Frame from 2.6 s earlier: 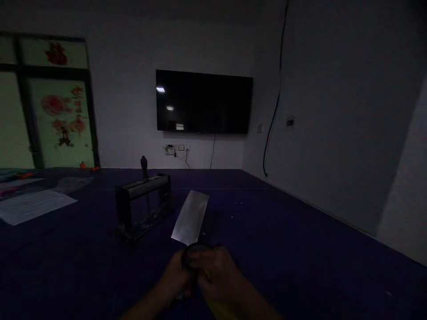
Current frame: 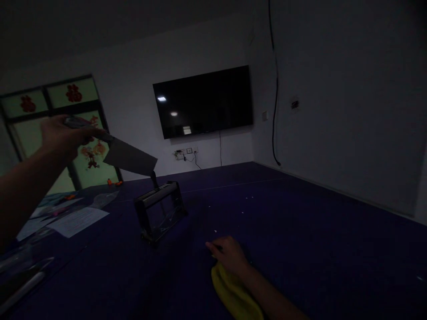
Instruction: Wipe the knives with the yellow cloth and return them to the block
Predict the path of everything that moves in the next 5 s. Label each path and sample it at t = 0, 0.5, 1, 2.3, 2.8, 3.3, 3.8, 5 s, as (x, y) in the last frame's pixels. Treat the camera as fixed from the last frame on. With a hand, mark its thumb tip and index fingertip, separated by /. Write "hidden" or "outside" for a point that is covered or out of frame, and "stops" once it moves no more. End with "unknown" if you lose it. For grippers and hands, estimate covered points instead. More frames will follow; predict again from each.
steel cleaver: (117, 150) (124, 163) hidden (140, 175) (145, 182) (152, 192) (150, 194) (155, 196)
yellow cloth: (232, 293) (230, 293) (230, 293) (224, 289) (226, 293) (227, 291) (226, 291) (226, 287)
left hand: (106, 119)/(89, 128) (124, 130)/(108, 138) unknown
right hand: (206, 243)/(211, 257) (207, 251)/(210, 260) stops

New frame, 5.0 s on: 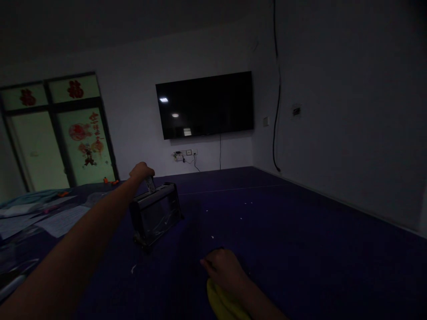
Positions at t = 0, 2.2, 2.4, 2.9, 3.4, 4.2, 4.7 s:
black-handled honing steel: hidden (218, 233) (219, 230) (216, 230) (207, 237) (200, 238) (193, 234)
yellow cloth: (223, 302) (213, 309) (213, 309) (213, 309) (213, 309) (213, 309) (210, 305)
left hand: (155, 175)/(150, 170) (179, 237)/(192, 227) (188, 237)/(195, 230) (197, 247)/(195, 261) (194, 247)/(200, 266) (205, 258)/(208, 257) (199, 253)/(203, 250)
right hand: (203, 261)/(207, 271) (207, 237)/(204, 248) (207, 239)/(204, 248) (206, 245)/(204, 252) (195, 254)/(195, 264) (200, 262)/(198, 264) (197, 269)/(197, 260)

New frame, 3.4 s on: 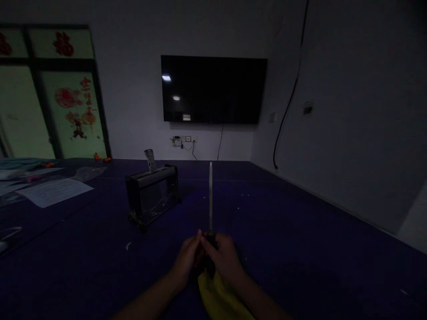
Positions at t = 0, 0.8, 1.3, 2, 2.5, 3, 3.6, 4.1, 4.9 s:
black-handled honing steel: (211, 222) (204, 222) (196, 218) (204, 220) (210, 222) (212, 222) (214, 223) stops
yellow cloth: (219, 298) (219, 298) (223, 290) (224, 277) (221, 272) (219, 276) (220, 279) stops
left hand: (200, 230)/(204, 249) (212, 243)/(214, 241) (205, 237)/(208, 234) (206, 240)/(208, 243) (209, 242)/(211, 242) (209, 245)/(211, 241) (210, 245)/(213, 242) (210, 247)/(213, 242) (209, 249)/(212, 246)
right hand: (201, 238)/(199, 246) (202, 246)/(200, 246) (201, 252)/(200, 243) (216, 223)/(212, 221) (220, 220)/(211, 217) (211, 235)/(208, 228) (205, 235)/(202, 233) (206, 234)/(201, 231) (207, 233)/(204, 234)

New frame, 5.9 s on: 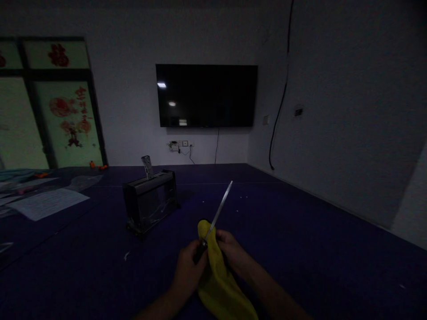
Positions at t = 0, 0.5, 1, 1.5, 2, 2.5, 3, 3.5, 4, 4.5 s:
left hand: (208, 250)/(210, 248) (208, 250)/(211, 249) (208, 249)/(210, 251) (206, 253)/(209, 251) (206, 256)/(209, 243) (207, 252)/(209, 246) (212, 251)/(211, 254) (213, 251)/(213, 256) (215, 251)/(213, 258) (214, 254)/(211, 262)
right hand: (206, 241)/(203, 240) (205, 240)/(202, 240) (207, 239)/(206, 242) (207, 243)/(205, 241) (207, 240)/(203, 240) (210, 237)/(208, 236) (208, 241)/(206, 231) (209, 243)/(206, 232) (212, 235)/(209, 228) (214, 231)/(213, 224)

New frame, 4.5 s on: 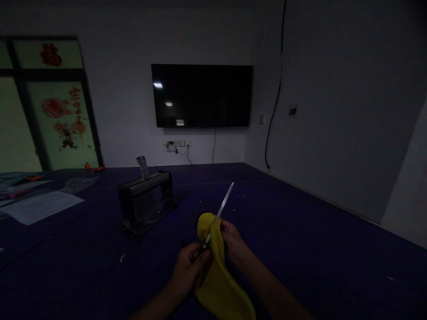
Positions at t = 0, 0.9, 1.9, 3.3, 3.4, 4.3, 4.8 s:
right hand: (210, 230)/(208, 223) (207, 246)/(204, 228) (209, 239)/(208, 226) unknown

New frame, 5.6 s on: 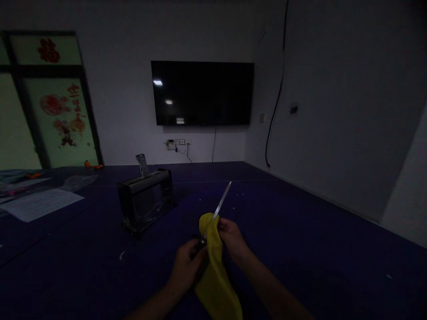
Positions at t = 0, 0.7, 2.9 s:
black-handled honing steel: (212, 221) (212, 222) (218, 230)
yellow cloth: (215, 271) (215, 271) (225, 252)
left hand: (209, 247)/(207, 253) (208, 248)/(208, 253) (214, 255)/(209, 263)
right hand: (208, 230)/(207, 224) (204, 240)/(203, 230) (226, 215)/(224, 209)

